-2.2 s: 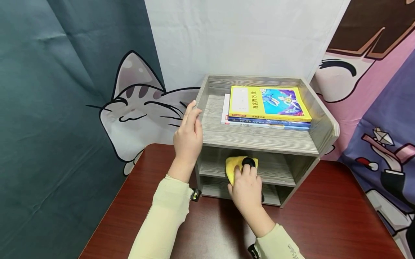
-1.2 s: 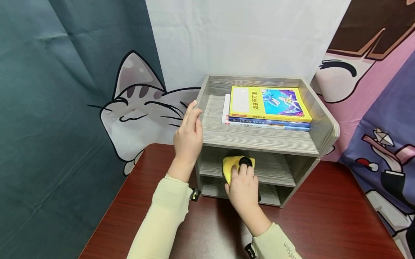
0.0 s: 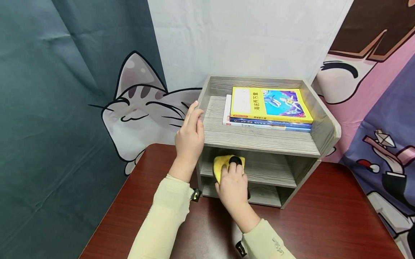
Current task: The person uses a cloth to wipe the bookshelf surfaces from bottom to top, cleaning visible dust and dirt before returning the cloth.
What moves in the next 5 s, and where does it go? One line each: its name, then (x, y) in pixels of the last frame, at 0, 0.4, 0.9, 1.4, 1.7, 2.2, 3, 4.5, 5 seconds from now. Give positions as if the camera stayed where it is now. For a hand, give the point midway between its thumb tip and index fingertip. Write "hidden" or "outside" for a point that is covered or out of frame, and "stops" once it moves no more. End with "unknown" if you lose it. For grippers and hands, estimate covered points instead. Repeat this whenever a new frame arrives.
yellow cleaning cloth with black part: (228, 166) (224, 165) (219, 165) (216, 165) (215, 165) (213, 164) (210, 160) (216, 163) (237, 169)
right hand: (220, 175) (216, 175) (212, 174) (208, 174) (207, 174) (205, 172) (205, 166) (215, 169) (239, 176)

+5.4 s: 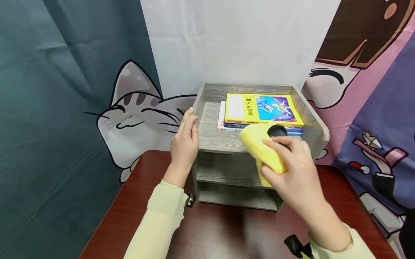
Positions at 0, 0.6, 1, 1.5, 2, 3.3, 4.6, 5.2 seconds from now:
yellow cleaning cloth with black part: (265, 147) (297, 124) (295, 128) (293, 132) (291, 134) (281, 135) (263, 134) (257, 133)
right hand: (265, 154) (294, 132) (293, 136) (291, 140) (289, 142) (276, 144) (257, 144) (251, 144)

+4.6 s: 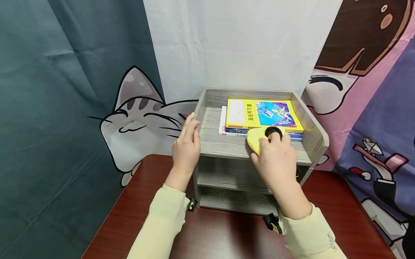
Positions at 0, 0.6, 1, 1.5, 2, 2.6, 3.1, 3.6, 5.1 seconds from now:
yellow cleaning cloth with black part: (264, 138) (257, 138) (254, 138) (251, 138) (245, 138) (238, 137) (233, 137) (226, 136) (211, 135)
left hand: (197, 126) (197, 126) (197, 125) (198, 123) (191, 133) (199, 146) stops
right hand: (258, 149) (252, 148) (248, 148) (244, 148) (239, 149) (231, 149) (227, 149) (220, 148) (205, 144)

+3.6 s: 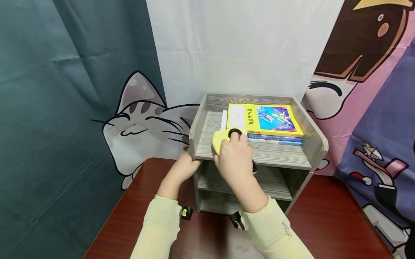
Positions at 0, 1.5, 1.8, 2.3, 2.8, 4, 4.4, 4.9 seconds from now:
yellow cleaning cloth with black part: (227, 140) (212, 138) (209, 137) (206, 139) (205, 142) (206, 135) stops
right hand: (221, 151) (206, 147) (204, 145) (199, 146) (202, 153) (203, 141) (205, 141) (207, 134)

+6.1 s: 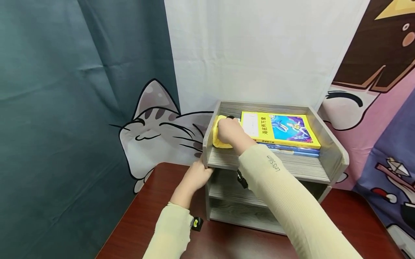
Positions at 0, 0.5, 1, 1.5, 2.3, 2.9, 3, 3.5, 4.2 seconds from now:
yellow cleaning cloth with black part: (222, 132) (222, 129) (224, 125) (224, 124) (225, 119) (224, 118) (224, 120) (228, 129) (229, 104)
right hand: (222, 134) (223, 131) (223, 129) (225, 126) (225, 117) (224, 113) (224, 116) (228, 124) (234, 110)

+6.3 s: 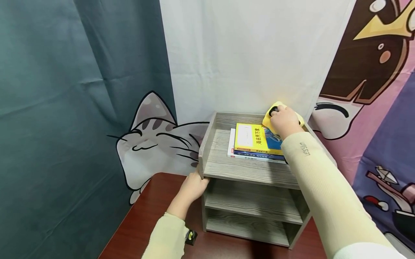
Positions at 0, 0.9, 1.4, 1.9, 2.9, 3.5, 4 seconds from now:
yellow cleaning cloth with black part: (278, 117) hidden hidden (310, 130) (318, 146) (317, 158) (303, 168)

